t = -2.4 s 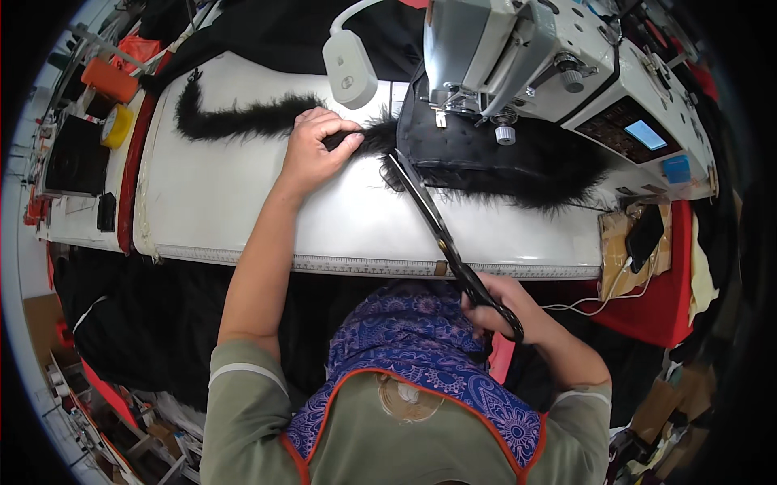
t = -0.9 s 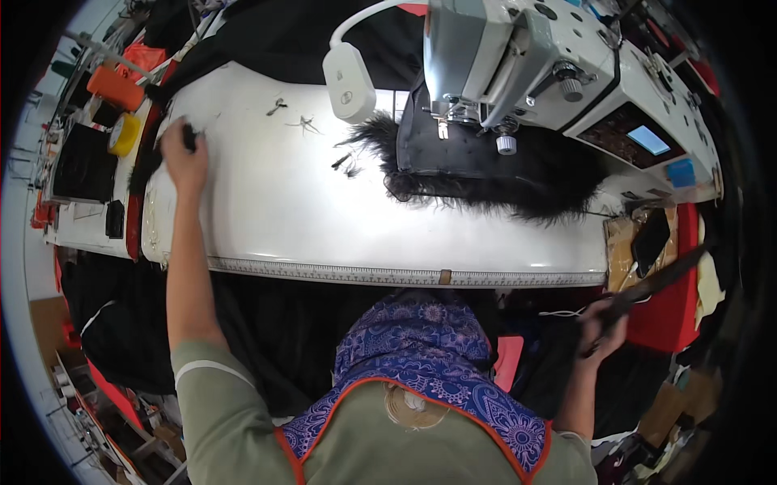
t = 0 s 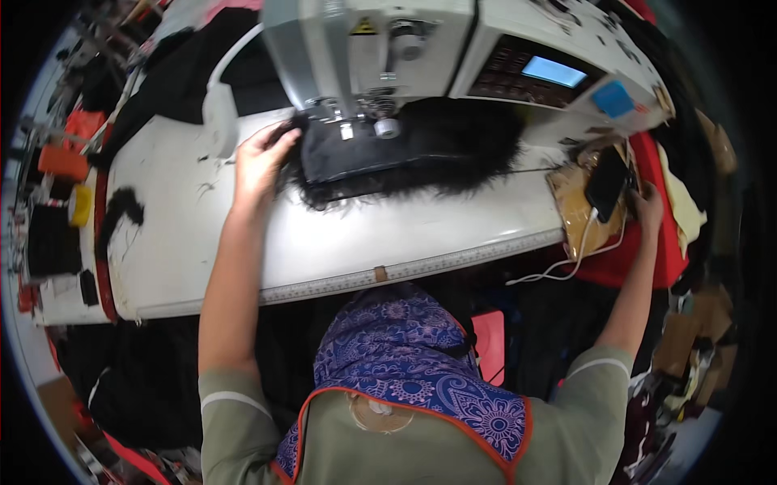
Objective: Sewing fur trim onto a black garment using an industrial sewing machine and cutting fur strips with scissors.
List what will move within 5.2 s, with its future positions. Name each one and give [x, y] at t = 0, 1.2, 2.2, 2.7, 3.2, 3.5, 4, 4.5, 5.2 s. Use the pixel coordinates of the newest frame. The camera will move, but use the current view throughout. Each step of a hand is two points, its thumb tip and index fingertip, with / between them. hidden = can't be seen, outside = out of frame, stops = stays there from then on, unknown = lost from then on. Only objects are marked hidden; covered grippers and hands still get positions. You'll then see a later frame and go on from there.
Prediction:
black garment with fur trim: [382, 152] [403, 152] [413, 151] [436, 158] [438, 156] [445, 155] [454, 148] [456, 143] [432, 140]
left hand: [297, 132]/[296, 124] [301, 153]/[301, 138] [294, 157]/[311, 145] [325, 168]/[340, 154] [324, 174]/[345, 155] [335, 172]/[350, 153] [325, 166]/[344, 146] [326, 167]/[345, 148] [320, 169]/[329, 156]
right hand: [636, 187]/[643, 183] [338, 163]/[317, 149] [345, 169]/[320, 157] [381, 175]/[356, 160] [387, 171]/[356, 156] [392, 169]/[361, 152] [390, 163]/[361, 147] [389, 157]/[358, 146] [385, 182]/[366, 175]

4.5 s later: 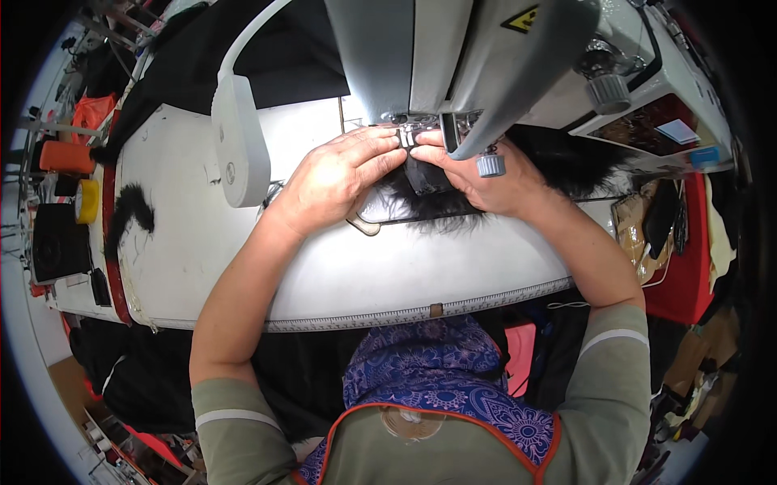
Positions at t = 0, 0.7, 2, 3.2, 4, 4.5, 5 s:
black garment with fur trim: [534, 164] [512, 159] [223, 107] [154, 165] [160, 202] [171, 186] [119, 187]
left hand: [376, 173]/[401, 152] [370, 177]/[384, 165] [271, 145]/[246, 107] [155, 194]/[151, 198] [121, 229]/[109, 227] [120, 205]/[117, 205] [123, 216]/[114, 215]
right hand: [451, 166]/[417, 151] [446, 198]/[427, 189] [489, 149]/[479, 133] [398, 234]/[388, 233] [389, 230]/[384, 228] [319, 247]/[256, 245] [106, 276]/[52, 224]

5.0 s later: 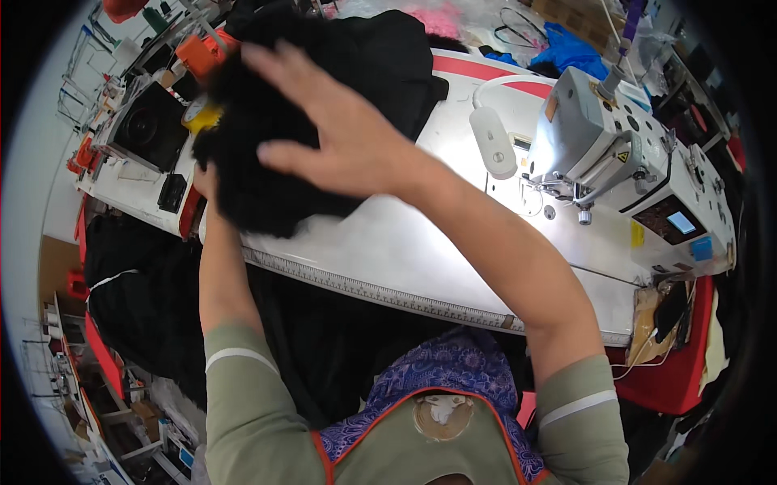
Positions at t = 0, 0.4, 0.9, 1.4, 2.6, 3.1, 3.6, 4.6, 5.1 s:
black garment with fur trim: [322, 109] [367, 105] [367, 105] [367, 105] [374, 93] [386, 139] [379, 125] [396, 125] [396, 125]
black fur strip: hidden [228, 228] [455, 362] [496, 369] [501, 344] [490, 350] [495, 345] [525, 347] [502, 349]
left hand: [261, 137]/[252, 131] [256, 242]/[251, 250] [439, 367]/[425, 366] [483, 365]/[483, 359] [295, 97]/[305, 89] [326, 105]/[358, 109] [290, 73]/[316, 72] [485, 337]/[489, 329] [476, 342]/[467, 344]
right hand: [321, 148]/[314, 78] [369, 322]/[346, 299] [478, 364]/[483, 353] [509, 358]/[511, 348] [509, 346]/[507, 323] [500, 345]/[496, 330] [505, 345]/[502, 325] [520, 337]/[518, 329] [694, 351]/[697, 347]

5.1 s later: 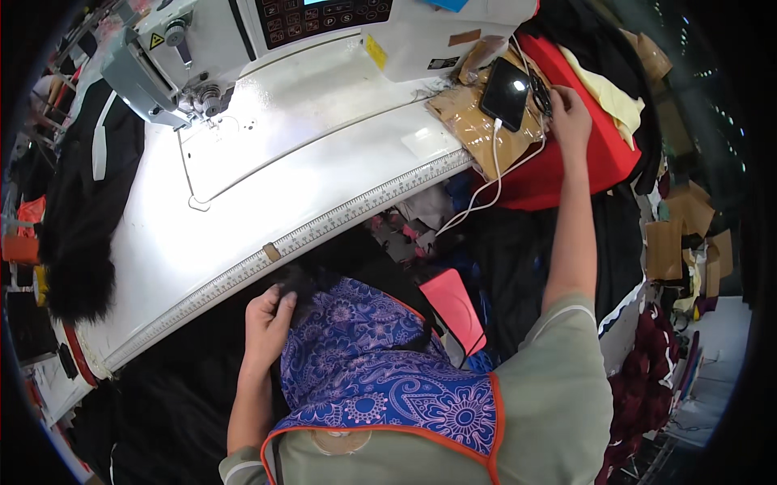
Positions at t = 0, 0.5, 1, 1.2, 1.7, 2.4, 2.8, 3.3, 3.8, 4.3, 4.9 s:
large black scissors: [540, 92] [547, 96] [527, 87] [532, 83] [600, 113] [321, 223] [305, 208] [298, 205] [302, 207] [301, 208] [377, 85]
black fur strip: [297, 285] [307, 276] [313, 275] [316, 273] [312, 267] [326, 268] [328, 251] [297, 254] [255, 276] [249, 278] [244, 160]
left hand: [291, 295]/[290, 303] [301, 279]/[299, 273] [310, 282]/[306, 274] [311, 280]/[308, 272] [308, 272]/[303, 261] [319, 276]/[316, 266] [306, 258]/[303, 248] [243, 293]/[239, 279] [184, 327]/[179, 321] [175, 331]/[168, 324] [178, 209]/[170, 205]
right hand: [545, 91]/[546, 86] [546, 82]/[553, 73] [520, 100]/[528, 88] [541, 101]/[547, 95] [566, 125]/[573, 127] [341, 267]/[344, 247] [333, 244]/[340, 231] [336, 225]/[340, 213] [340, 223]/[344, 211] [341, 224]/[344, 212] [391, 125]/[399, 110]

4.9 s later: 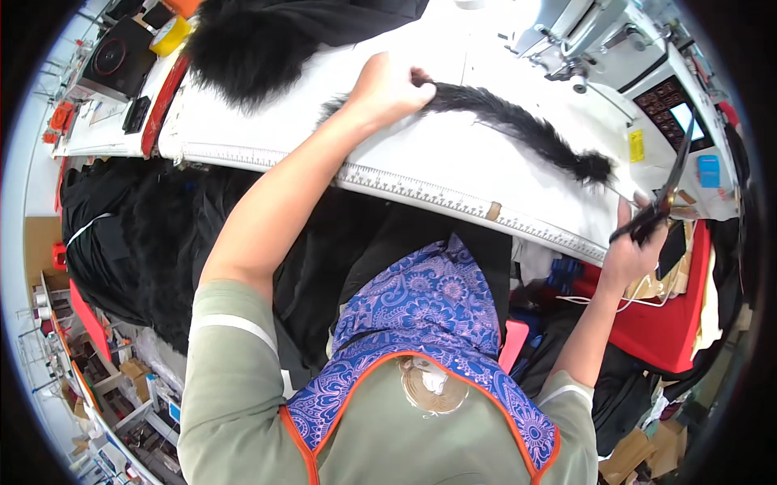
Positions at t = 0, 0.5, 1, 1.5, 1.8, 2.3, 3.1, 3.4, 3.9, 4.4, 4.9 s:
large black scissors: [664, 200] [487, 222] [476, 198] [562, 219] [554, 214] [593, 233] [558, 220] [559, 219] [549, 221] [559, 216] [560, 223]
black fur strip: [510, 118] [539, 138] [538, 148] stops
short black fur strip: hidden hidden hidden [456, 204] [471, 234] [510, 248] [439, 210] [439, 214] [427, 221] [150, 87] hidden
left hand: [427, 93]/[417, 81] [458, 114]/[451, 109] [458, 139]/[457, 129] [464, 204]/[475, 180] [485, 246]/[491, 225] [492, 254]/[494, 237] [372, 196]/[370, 184] [372, 206]/[373, 197] [340, 204]/[341, 200] [132, 118]/[128, 111] [180, 92]/[182, 104]
right hand: [622, 211]/[635, 208] [474, 291]/[483, 284] [467, 254]/[471, 264] [482, 250]/[505, 245] [494, 251]/[516, 246] [532, 255]/[548, 255] [521, 233]/[532, 235] [521, 235]/[532, 235] [516, 236]/[528, 236] [525, 237]/[535, 236] [530, 242]/[540, 241]

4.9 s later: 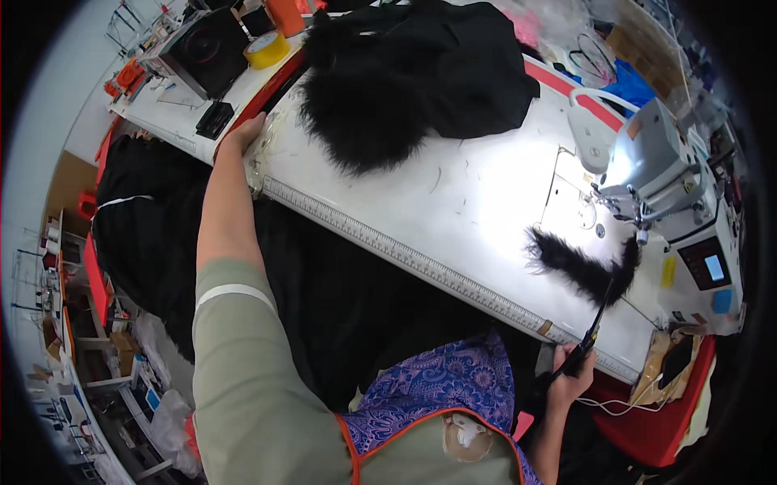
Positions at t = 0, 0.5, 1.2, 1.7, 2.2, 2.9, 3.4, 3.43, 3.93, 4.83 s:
large black scissors: [590, 337] [590, 337] [583, 336] [579, 333] [578, 335] [574, 327] [573, 327] [573, 327] [575, 328] [547, 334]
short black fur strip: hidden hidden [194, 21] [191, 0] [249, 94] outside [218, 103] stops
long black fur strip: hidden hidden hidden [267, 92] [267, 92] [267, 92] [269, 115] [270, 120] [245, 52] [558, 382]
left hand: [265, 109]/[263, 121] [269, 121]/[273, 125] [204, 7]/[199, 14] outside [259, 71]/[252, 53] outside [291, 97]/[307, 82] [294, 105]/[309, 92] outside [527, 322]/[541, 323]
right hand: [561, 349]/[569, 351] [561, 349]/[571, 353] [559, 346]/[568, 351] [558, 346]/[567, 350] [558, 346]/[568, 351] [557, 345]/[566, 351] [557, 345]/[567, 352] [557, 345]/[567, 351] [556, 343]/[567, 353] [486, 392]/[510, 350]

